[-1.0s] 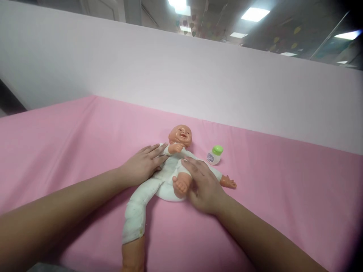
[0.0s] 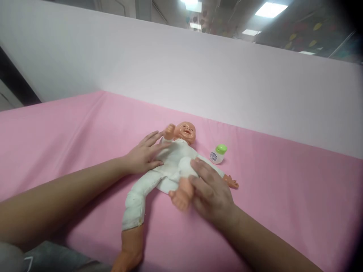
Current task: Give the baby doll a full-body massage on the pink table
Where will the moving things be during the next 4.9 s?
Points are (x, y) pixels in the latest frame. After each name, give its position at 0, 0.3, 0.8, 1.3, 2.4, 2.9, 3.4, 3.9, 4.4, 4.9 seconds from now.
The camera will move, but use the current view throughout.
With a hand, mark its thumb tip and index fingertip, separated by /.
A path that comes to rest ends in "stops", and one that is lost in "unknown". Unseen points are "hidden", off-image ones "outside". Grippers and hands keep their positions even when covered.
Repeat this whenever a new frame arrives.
left hand: (163, 163)/(170, 144) (161, 162)/(174, 156) (162, 153)/(156, 131) (161, 152)/(160, 136) (155, 141)/(151, 131) (165, 164)/(174, 154) unknown
right hand: (192, 186)/(189, 180) (187, 176)/(189, 162) (179, 221)/(172, 213) (166, 245)/(167, 236) (155, 245)/(169, 245) (184, 188)/(182, 178) (176, 210)/(174, 198) (160, 248)/(155, 240) (186, 185)/(175, 179) unknown

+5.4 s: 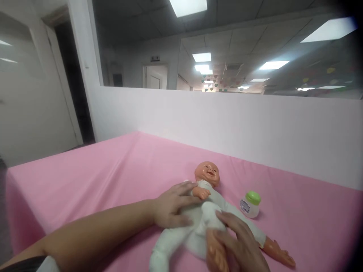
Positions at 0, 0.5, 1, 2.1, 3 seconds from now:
left hand: (192, 228)/(203, 199) (186, 194)/(188, 172) (188, 199)/(189, 173) (178, 179)/(175, 168) (183, 183)/(186, 171)
right hand: (217, 241)/(214, 232) outside outside outside (219, 259)/(211, 245)

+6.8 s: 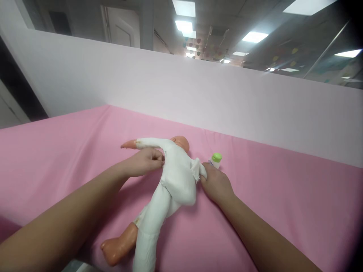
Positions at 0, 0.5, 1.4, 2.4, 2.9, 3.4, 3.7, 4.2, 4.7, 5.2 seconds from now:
baby doll with white cloth body: (178, 174) (173, 172) (180, 161) (182, 164) (182, 164) (180, 167) (181, 168) (180, 166) (178, 167) (178, 179)
right hand: (204, 174)/(203, 174) (200, 176)/(198, 168) (173, 213)/(169, 193) (181, 215)/(177, 206) (185, 190)/(183, 178) (186, 192)/(182, 187) (182, 192)/(179, 182) (186, 189)/(181, 185) (188, 186)/(183, 175) (187, 183)/(185, 185)

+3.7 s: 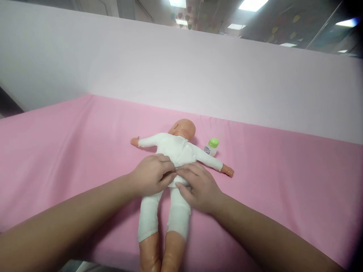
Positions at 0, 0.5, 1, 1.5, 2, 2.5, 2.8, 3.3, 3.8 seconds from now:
baby doll with white cloth body: (176, 159) (175, 157) (173, 158) (174, 171) (174, 169) (174, 170) (175, 169) (173, 170) (171, 170)
left hand: (174, 173)/(173, 177) (171, 174)/(181, 169) (168, 168)/(174, 156) (168, 166)/(173, 171) (169, 168)/(176, 168) (172, 170)/(179, 159) (173, 169)/(179, 155) (172, 170)/(177, 153) (163, 157)/(151, 164)
right hand: (179, 183)/(175, 174) (183, 180)/(178, 177) (185, 177)/(179, 167) (184, 174)/(182, 176) (179, 177)/(176, 168) (179, 175)/(177, 159) (178, 178)/(177, 156) (176, 178)/(181, 153) (180, 159)/(183, 153)

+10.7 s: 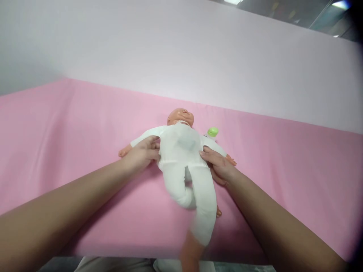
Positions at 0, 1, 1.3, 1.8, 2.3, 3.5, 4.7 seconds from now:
baby doll with white cloth body: (183, 149) (184, 151) (183, 151) (179, 158) (177, 162) (175, 164) (177, 165)
left hand: (164, 157)/(166, 139) (167, 185)/(182, 157) (165, 195)/(182, 154) (144, 184)/(168, 155) (187, 105)/(182, 109) (173, 119)/(172, 113) (178, 122)/(175, 114)
right hand: (199, 152)/(197, 155) (191, 162)/(189, 146) (190, 162)/(195, 148) (195, 162)/(205, 168) unknown

